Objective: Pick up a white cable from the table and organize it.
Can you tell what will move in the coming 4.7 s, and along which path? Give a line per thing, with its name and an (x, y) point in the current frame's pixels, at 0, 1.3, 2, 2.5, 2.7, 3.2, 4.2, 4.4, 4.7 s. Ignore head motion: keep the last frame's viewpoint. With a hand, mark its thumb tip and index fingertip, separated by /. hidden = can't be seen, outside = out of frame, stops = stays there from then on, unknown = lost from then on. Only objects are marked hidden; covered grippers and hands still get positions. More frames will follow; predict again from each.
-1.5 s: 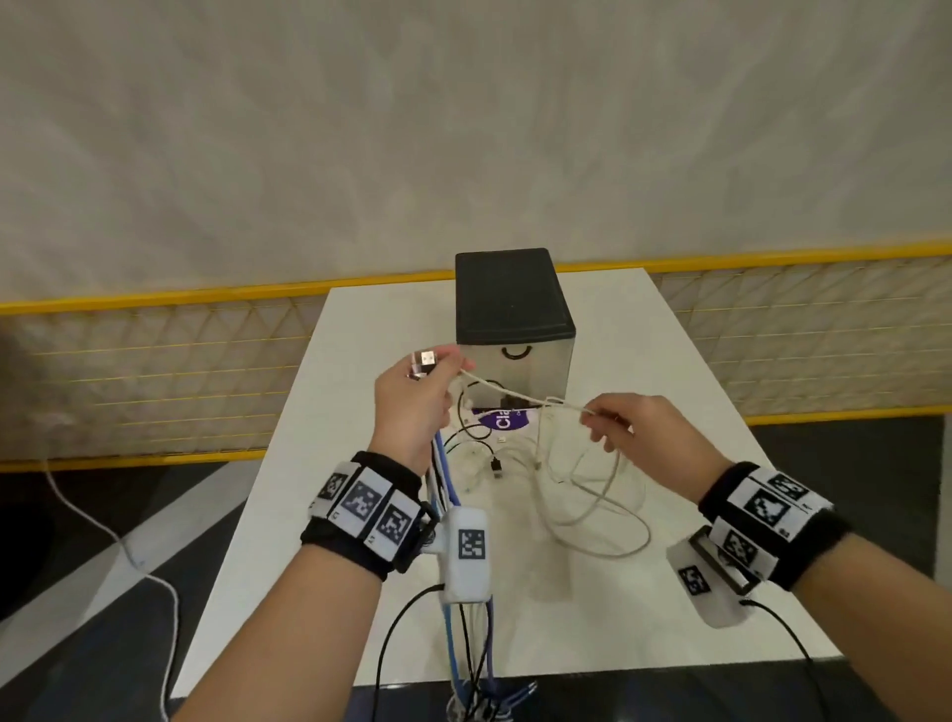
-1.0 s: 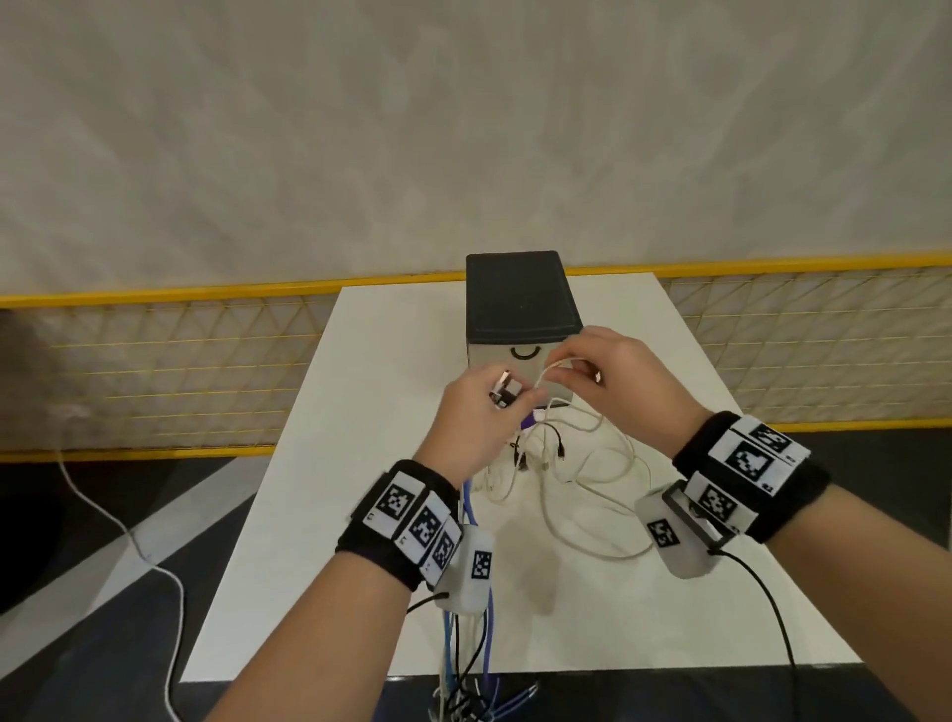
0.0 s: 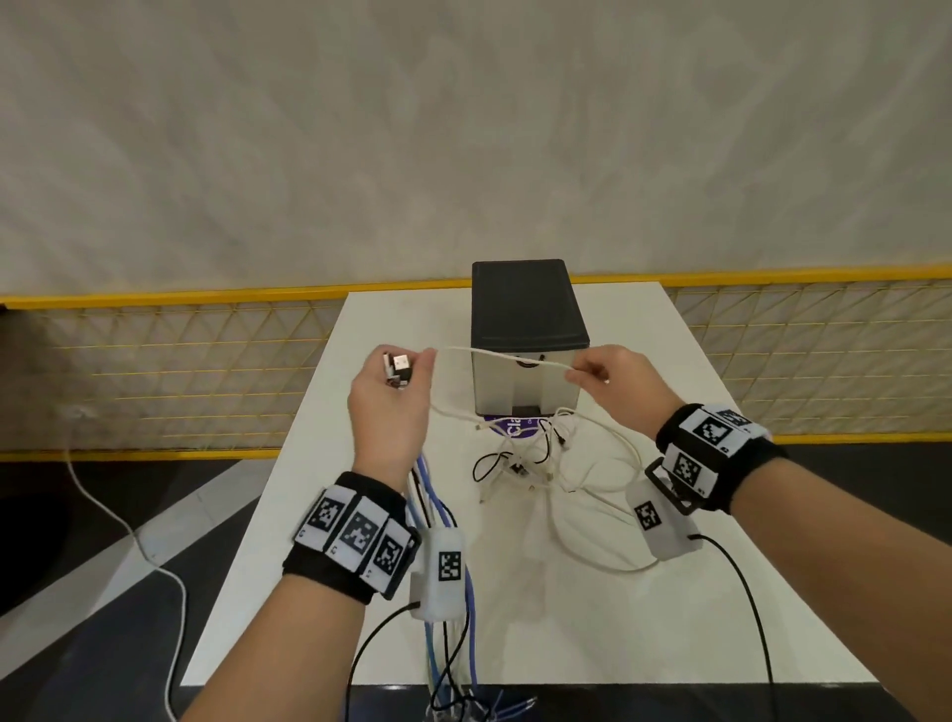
bundle of blue, white and black cables: (425, 491) (442, 488) (442, 521) (406, 525) (415, 596) (404, 605) (381, 602) (371, 615) (392, 615)
white USB cable: (506, 356) (490, 424) (502, 421) (462, 525) (488, 524) (489, 445) (456, 425) (455, 401) (455, 336)
left hand: (429, 347)/(424, 362) (478, 364)/(456, 306) (474, 377)/(470, 338) (413, 369)/(410, 358) (516, 472)/(503, 455) (452, 438)/(435, 401) (367, 401)/(371, 431) (350, 416)/(353, 443) (408, 418)/(356, 365)
right hand: (569, 374)/(580, 387) (522, 529)/(542, 535) (503, 431)/(513, 444) (517, 550)/(535, 582) (517, 480)/(533, 509) (530, 488)/(542, 523) (537, 453)/(543, 480) (555, 386)/(548, 406) (524, 301)/(502, 298)

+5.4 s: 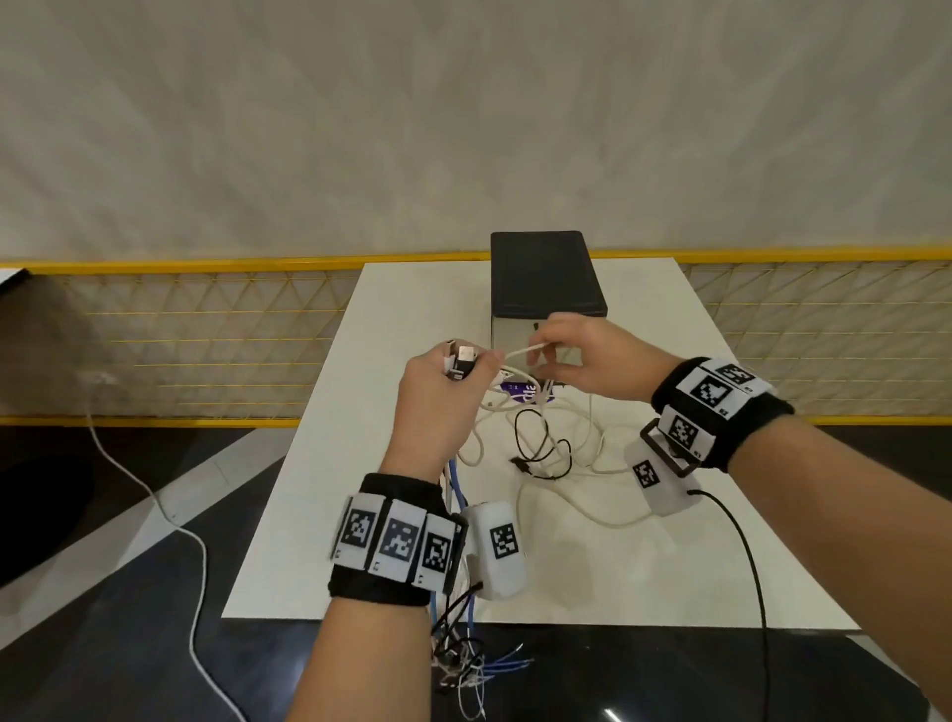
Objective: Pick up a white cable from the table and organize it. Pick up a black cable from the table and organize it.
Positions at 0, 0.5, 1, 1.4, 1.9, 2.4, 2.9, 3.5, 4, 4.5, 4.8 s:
bundle of blue, white and black cables: (454, 488) (437, 477) (420, 503) (411, 573) (463, 566) (413, 539) (412, 526) (470, 472) (418, 438) (421, 445) (424, 474)
white USB cable: (522, 351) (514, 303) (545, 394) (546, 646) hidden hidden hidden hidden hidden hidden hidden
black USB cable: (535, 444) (535, 444) (535, 444) (535, 444) (535, 444) (535, 444) (472, 448) (485, 405) (478, 354) (479, 458) (484, 487)
left hand: (495, 347)/(497, 363) (442, 324)/(444, 342) (456, 360)/(454, 375) (516, 475)/(520, 437) (519, 432)/(517, 409) (380, 373)/(362, 369) (400, 390)/(379, 375) (473, 340)/(453, 340) (376, 299)/(388, 316) (359, 296)/(380, 320) (369, 313)/(390, 345)
right hand: (535, 368)/(529, 364) (569, 308)/(559, 315) (579, 461)/(577, 464) (604, 670)/(598, 640) (444, 557)/(432, 531) (543, 595)/(511, 563) (500, 462)/(476, 451) (496, 435)/(486, 401) (547, 385)/(550, 411) (566, 577)/(573, 599) (545, 614)/(551, 638)

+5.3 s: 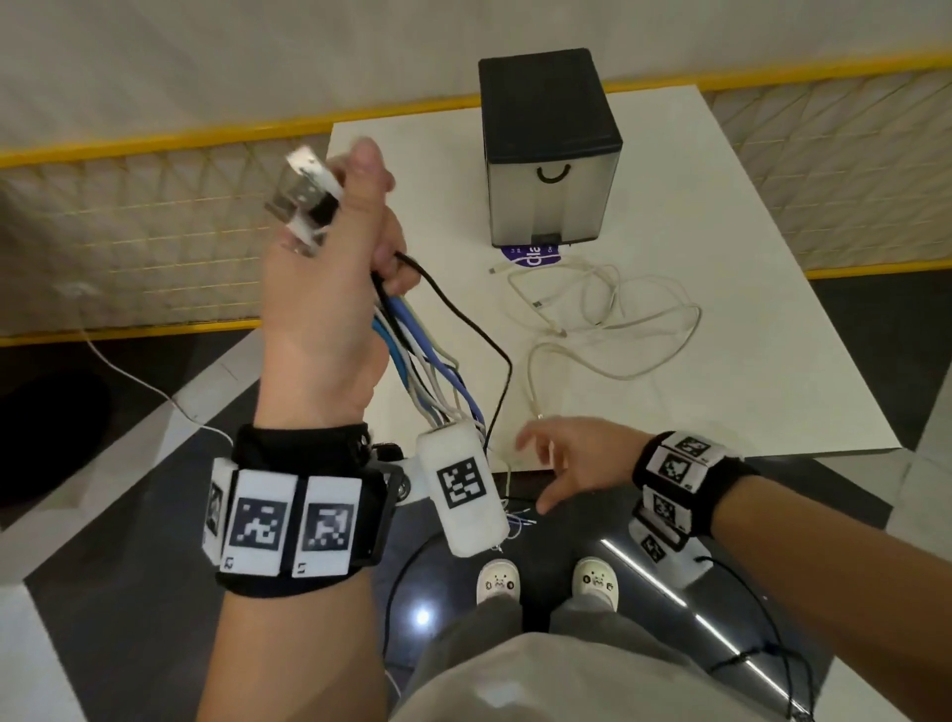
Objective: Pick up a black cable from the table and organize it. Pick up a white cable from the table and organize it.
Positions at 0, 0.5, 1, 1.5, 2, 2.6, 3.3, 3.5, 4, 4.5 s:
bundle of blue, white and black cables: (422, 362) (436, 370) (432, 369) (494, 341) (441, 327) (452, 371) (472, 350) (434, 342) (432, 353) (435, 358)
black USB cable: (488, 342) (461, 344) (485, 321) (593, 163) (480, 240) hidden (518, 309) (482, 297) (472, 312) (479, 337)
white USB cable: (632, 375) (632, 375) (641, 316) (553, 291) (507, 238) (600, 276) (542, 79) (538, 54) outside outside
left hand: (359, 151)/(380, 193) (387, 193)/(397, 217) (376, 208)/(386, 233) (520, 198)/(511, 192) (370, 162)/(379, 185) (578, 266)/(565, 254) (528, 142)/(518, 171) (412, 88)/(421, 148) (398, 115)/(412, 169) (413, 134)/(418, 179)
right hand: (536, 508)/(515, 445) (482, 461)/(471, 415) (529, 367)/(530, 362) (526, 245)/(532, 276) (551, 307)/(566, 338) (556, 260)/(568, 280) (518, 99)/(520, 112) (568, 67)/(562, 89) outside/(588, 21) outside

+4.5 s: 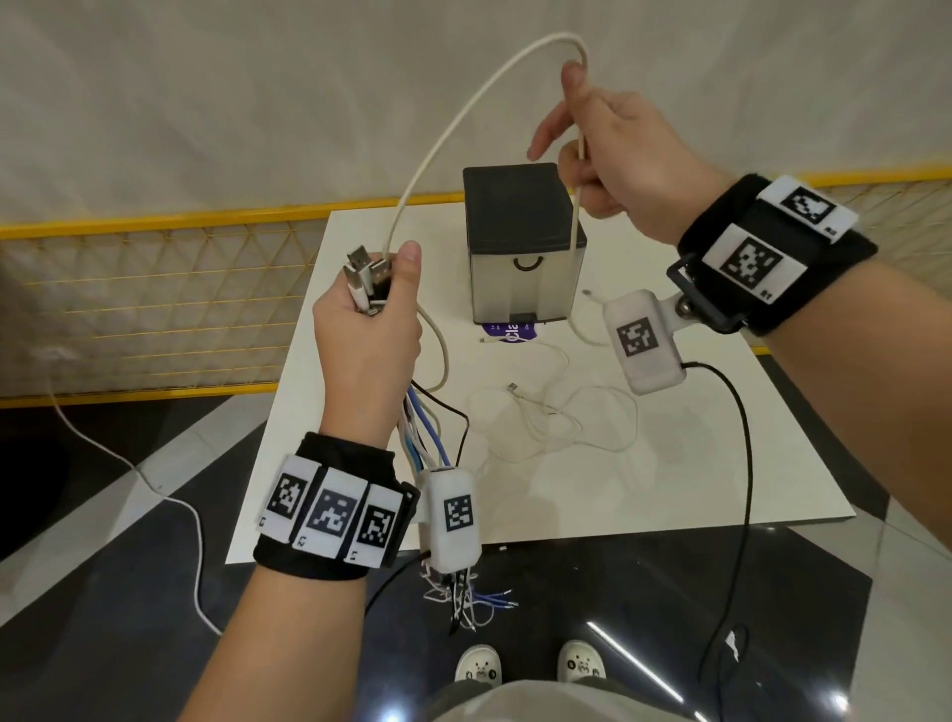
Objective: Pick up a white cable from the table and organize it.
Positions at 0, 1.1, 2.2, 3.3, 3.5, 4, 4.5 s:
bundle of blue, white and black cables: (421, 432) (390, 493) (430, 427) (455, 415) (447, 415) (469, 400) (457, 431)
black USB cable: (463, 420) (436, 503) hidden (489, 412) (481, 413) (503, 405) hidden
white USB cable: (535, 45) (491, 483) (555, 578) (556, 497) (551, 499) (563, 523) (538, 577)
thin white USB cable: (565, 417) (565, 417) (565, 417) (579, 376) (559, 351) (522, 309) (555, 353)
left hand: (409, 244)/(411, 279) (458, 359)/(451, 345) (421, 243)/(423, 263) (465, 281)/(461, 294) (462, 293)/(455, 290) (482, 269)/(492, 291) (543, 341)/(540, 336)
right hand: (571, 63)/(538, 149) (489, 479)/(503, 498) (462, 525)/(449, 499) (526, 390)/(534, 396) (524, 358)/(520, 363) (516, 348)/(508, 370) (537, 366)/(543, 401)

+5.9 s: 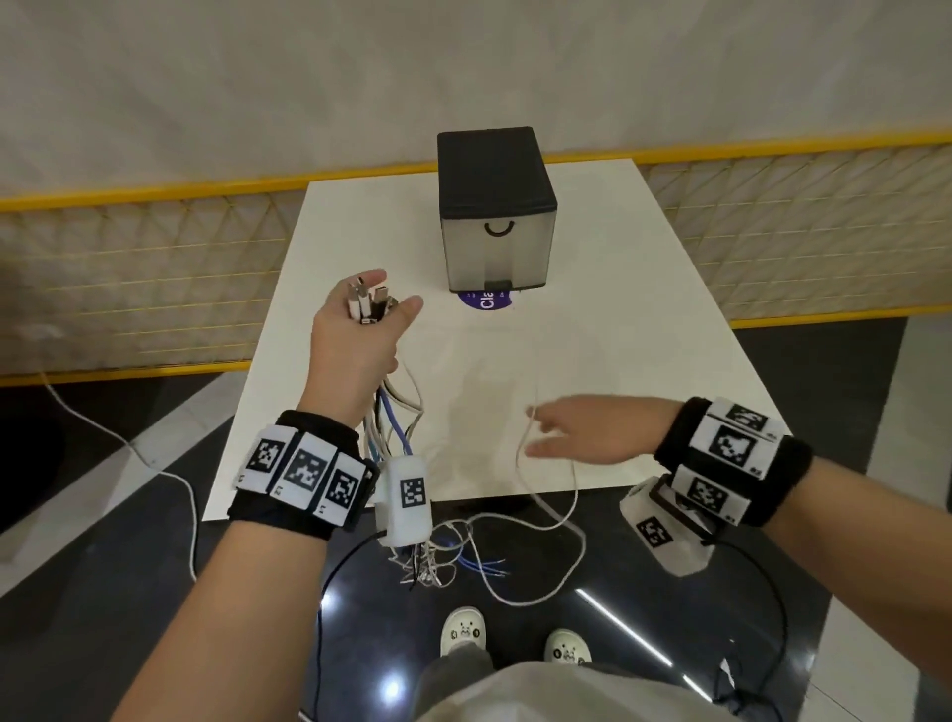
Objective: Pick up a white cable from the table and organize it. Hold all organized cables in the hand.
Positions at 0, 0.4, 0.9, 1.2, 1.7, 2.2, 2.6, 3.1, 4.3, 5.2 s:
bundle of blue, white and black cables: (390, 421) (426, 424) (490, 402) (515, 403) (514, 395) (550, 403) (557, 394) (566, 364) (483, 302) (454, 294)
thin white USB cable: (535, 476) (482, 556) hidden hidden hidden hidden hidden hidden hidden hidden
left hand: (411, 296)/(391, 277) (470, 303)/(472, 296) (462, 220)/(509, 267) (488, 252)/(545, 255) (523, 232)/(539, 227) (514, 253)/(511, 183) (534, 371)/(542, 295) (539, 299)/(517, 303) (509, 229)/(499, 258) (457, 137)/(434, 147)
right hand: (526, 448)/(535, 441) (462, 405)/(457, 332) (430, 355)/(477, 387) (448, 348)/(502, 371) (450, 341)/(494, 335) (473, 323)/(507, 352) (490, 314)/(517, 347) (539, 329)/(546, 339) (463, 315)/(465, 326) (528, 334)/(482, 313)

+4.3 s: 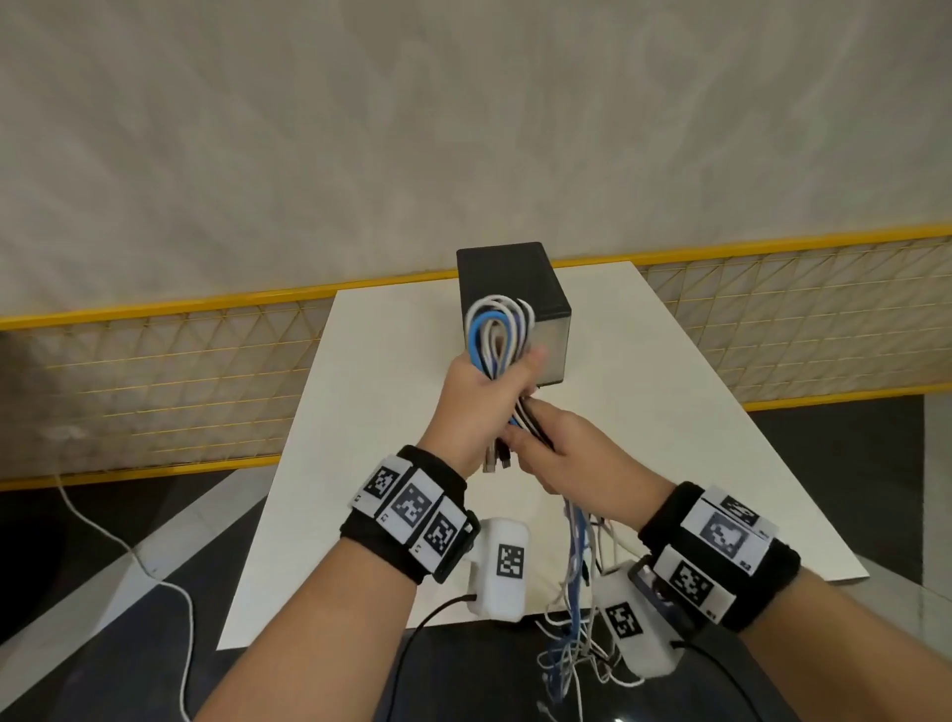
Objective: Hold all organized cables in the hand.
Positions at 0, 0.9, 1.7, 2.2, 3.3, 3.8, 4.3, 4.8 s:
bundle of blue, white and black cables: (521, 417) (495, 412) (499, 422) (461, 450) (524, 389) (512, 401) (512, 379) (479, 416)
left hand: (542, 350)/(532, 374) (496, 277)/(476, 287) (497, 289)/(477, 302) (488, 361)/(467, 360) (534, 390)/(518, 403) (566, 371)/(539, 378) (503, 317)/(495, 324) (500, 362)/(493, 369)
right hand: (502, 430)/(505, 441) (563, 445)/(519, 426) (479, 466)/(479, 464) (490, 486)/(496, 479) (564, 417)/(561, 426) (526, 431)/(510, 428) (535, 440)/(551, 404) (567, 441)/(564, 429)

